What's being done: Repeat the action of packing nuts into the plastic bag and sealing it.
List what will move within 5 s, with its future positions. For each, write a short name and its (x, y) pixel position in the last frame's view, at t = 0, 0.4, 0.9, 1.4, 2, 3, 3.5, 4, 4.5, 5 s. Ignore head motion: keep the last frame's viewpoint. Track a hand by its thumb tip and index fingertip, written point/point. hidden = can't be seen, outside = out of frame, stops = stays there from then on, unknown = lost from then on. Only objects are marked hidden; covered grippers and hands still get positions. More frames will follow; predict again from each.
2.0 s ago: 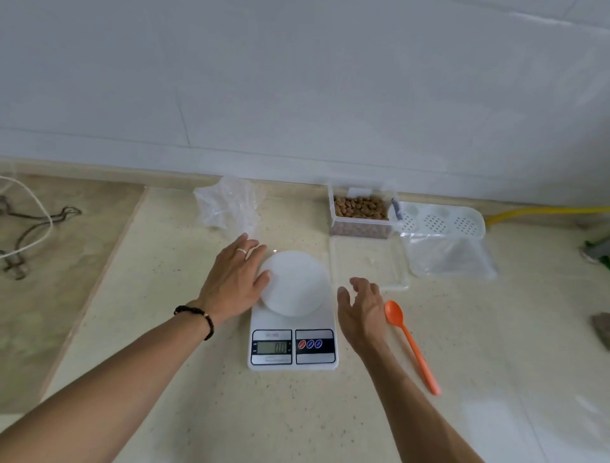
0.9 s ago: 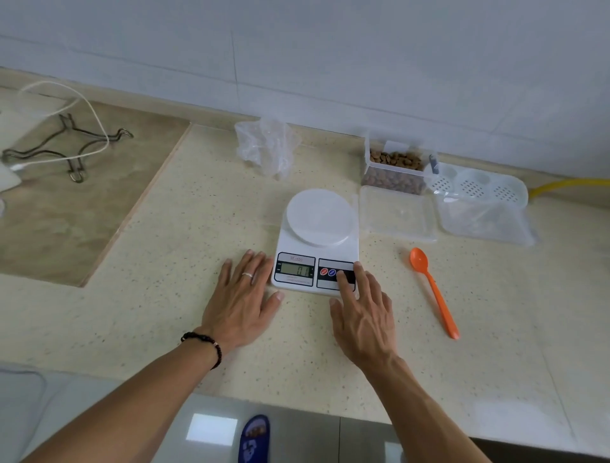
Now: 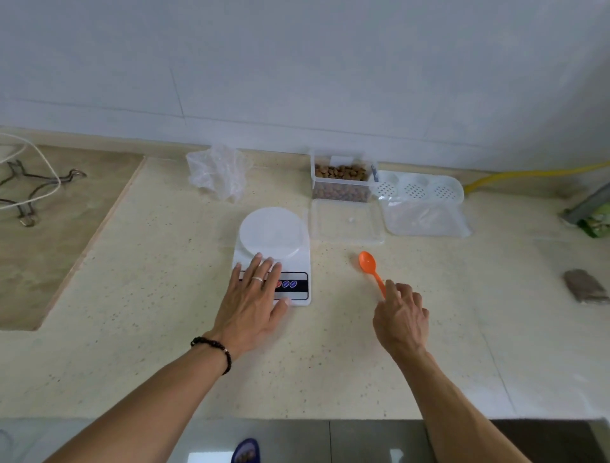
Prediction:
orange plastic spoon: (379, 283) (369, 260) (334, 198) (317, 168) (326, 156) (329, 148) (319, 145) (321, 153) (327, 146) (366, 166)
clear zip plastic bag: (269, 230) (269, 230) (269, 230) (299, 198) (311, 183) (315, 184) (306, 180) (314, 174) (315, 174) (317, 169)
left hand: (284, 297)/(273, 273) (283, 267)/(271, 243) (278, 221)/(274, 196) (312, 224)/(300, 158) (330, 196)/(314, 155) (332, 196)/(318, 160) (317, 165)/(304, 181) (325, 179)/(328, 155) (326, 188)/(325, 150) (328, 183)/(319, 147)
right hand: (387, 302)/(388, 284) (383, 286)/(374, 278) (325, 219)/(323, 221) (312, 194)/(308, 191) (321, 184)/(318, 178) (322, 173)/(325, 175) (314, 172)/(315, 173) (327, 175)/(318, 173) (322, 169)/(317, 165) (382, 163)/(375, 171)

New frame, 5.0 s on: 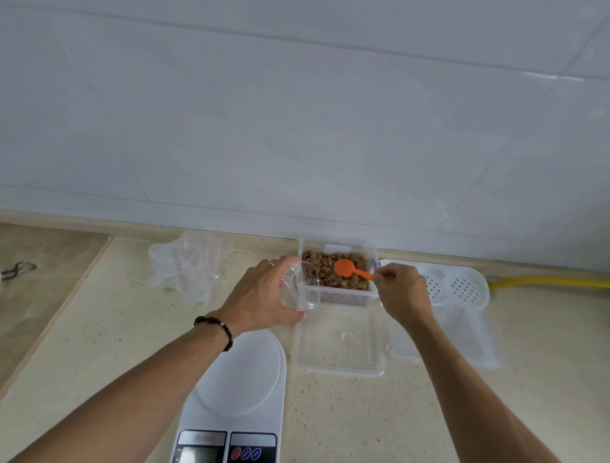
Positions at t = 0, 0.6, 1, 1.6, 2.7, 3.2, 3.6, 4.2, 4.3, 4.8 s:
orange plastic spoon: (364, 275) (355, 278) (362, 260) (358, 257) (370, 273) (350, 255) (370, 246) (356, 278) (360, 277) (373, 251)
clear zip plastic bag: (299, 287) (302, 276) (313, 262) (314, 264) (304, 256) (315, 257) (311, 258) (297, 250) (293, 248) (316, 256)
left hand: (310, 313)/(303, 258) (313, 294)/(297, 259) (326, 281)/(303, 240) (328, 283)/(306, 239) (322, 277)/(299, 231) (334, 281)/(308, 231) (328, 279)/(304, 231) (319, 273)/(290, 221) (320, 270)/(289, 219) (333, 279)/(310, 224)
right hand: (384, 276)/(375, 286) (371, 284)/(365, 285) (382, 263)/(377, 265) (376, 259)/(369, 259) (385, 279)/(380, 280) (364, 253)/(356, 259) (388, 250)/(379, 254) (374, 280)/(365, 283) (376, 282)/(370, 284) (396, 259)/(389, 259)

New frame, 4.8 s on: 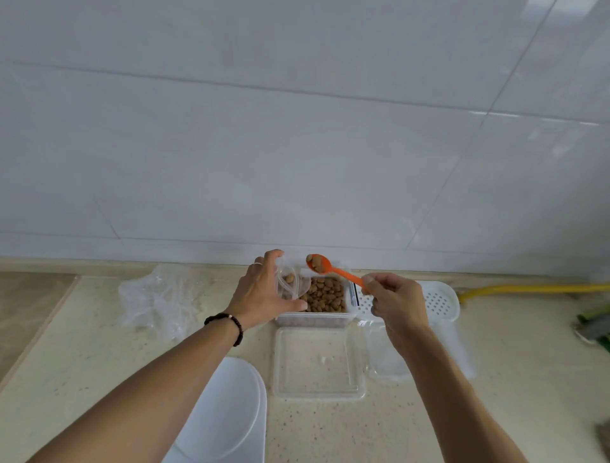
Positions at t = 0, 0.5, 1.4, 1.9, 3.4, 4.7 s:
orange plastic spoon: (344, 274) (342, 265) (335, 296) (322, 279) outside outside
clear zip plastic bag: (291, 282) (290, 283) (282, 290) (291, 284) (312, 416) (249, 402)
left hand: (309, 304)/(283, 251) (309, 306)/(284, 251) (292, 316)/(278, 262) (307, 301)/(282, 248) outside/(324, 359) (251, 367)/(241, 380)
right hand: (366, 280)/(360, 281) (363, 270)/(354, 274) (350, 302)/(345, 302) (340, 275)/(331, 283) outside (322, 373)/(309, 382)

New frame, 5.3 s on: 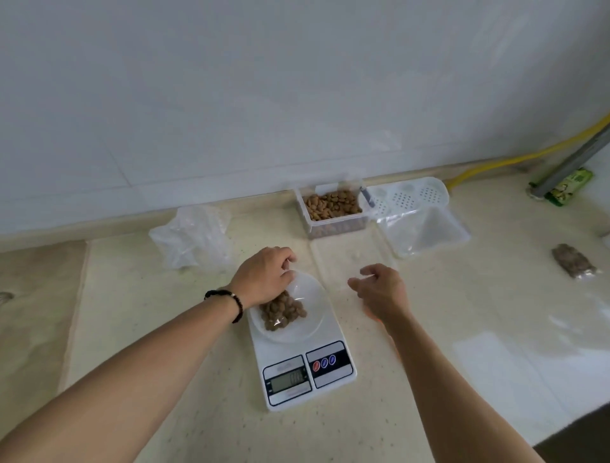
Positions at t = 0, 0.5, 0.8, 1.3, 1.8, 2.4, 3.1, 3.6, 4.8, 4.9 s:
clear zip plastic bag: (285, 302) (289, 308) (289, 308) (289, 308) (289, 308) (297, 283) (486, 215) outside outside outside
left hand: (293, 269)/(294, 260) (273, 311)/(257, 275) (288, 344)/(261, 293) (283, 353)/(252, 300) (296, 286)/(283, 252) (329, 238)/(314, 236) (440, 141)/(440, 157) outside outside (595, 196)/(589, 206)
right hand: (350, 279)/(359, 274) (336, 275)/(343, 234) (357, 295)/(358, 241) (349, 301)/(351, 251) (354, 282)/(367, 259) (338, 244)/(336, 245) (478, 153)/(488, 157) outside outside outside

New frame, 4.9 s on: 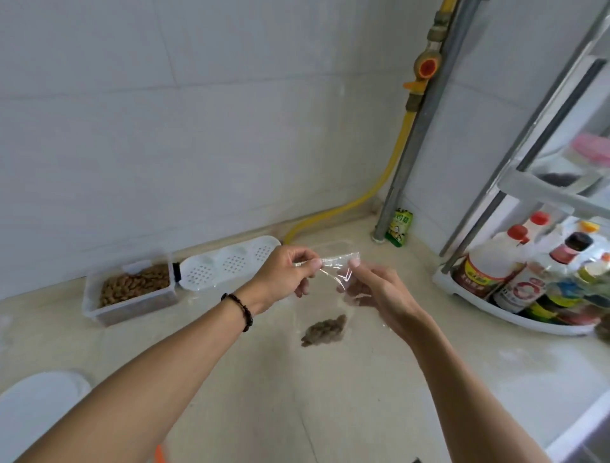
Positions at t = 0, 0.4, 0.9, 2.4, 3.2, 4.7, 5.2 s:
clear zip plastic bag: (325, 301) (356, 311) (350, 312) (350, 302) stops
clear zip plastic bag: hidden hidden hidden (201, 312) (40, 407) (14, 417) (14, 417)
left hand: (318, 261)/(316, 271) (322, 276)/(312, 264) (344, 318)/(342, 292) (171, 301)/(176, 303) outside outside outside
right hand: (345, 264)/(341, 285) (375, 304)/(371, 302) (364, 311)/(362, 293) (222, 277)/(224, 280) (76, 385)/(90, 367) outside outside/(103, 452)

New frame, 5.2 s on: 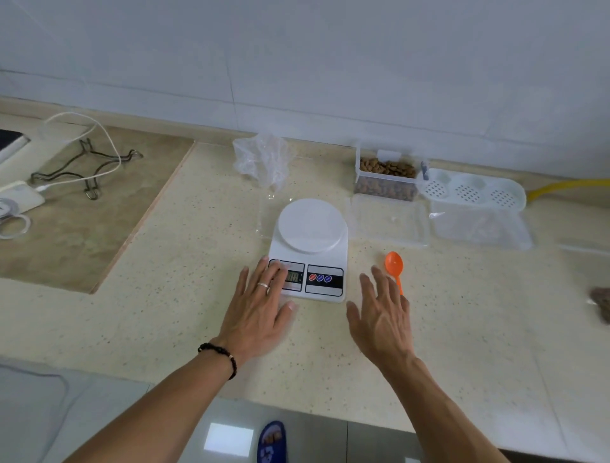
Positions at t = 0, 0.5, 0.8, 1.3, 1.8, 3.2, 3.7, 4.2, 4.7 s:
orange plastic spoon: (397, 284) (396, 276) (422, 223) (417, 164) (395, 169) (408, 163) (408, 148) (416, 131) (388, 123)
clear zip plastic bag: (301, 221) (301, 221) (301, 221) (301, 221) (301, 221) (346, 186) (368, 161) (372, 153) (369, 147)
left hand: (290, 301)/(282, 270) (341, 265)/(333, 241) (352, 222)/(343, 198) (366, 177)/(360, 153) (367, 179)/(359, 156) (366, 200)/(353, 149) (391, 174)/(365, 121) (391, 166)/(363, 113) (389, 163)/(364, 105)
right hand: (352, 303)/(365, 276) (401, 294)/(400, 298) (423, 236)/(420, 240) (432, 173)/(420, 175) (409, 172)/(400, 169) (421, 176)/(418, 171) (426, 150)/(414, 148) (443, 134)/(428, 136) (384, 143)/(381, 136)

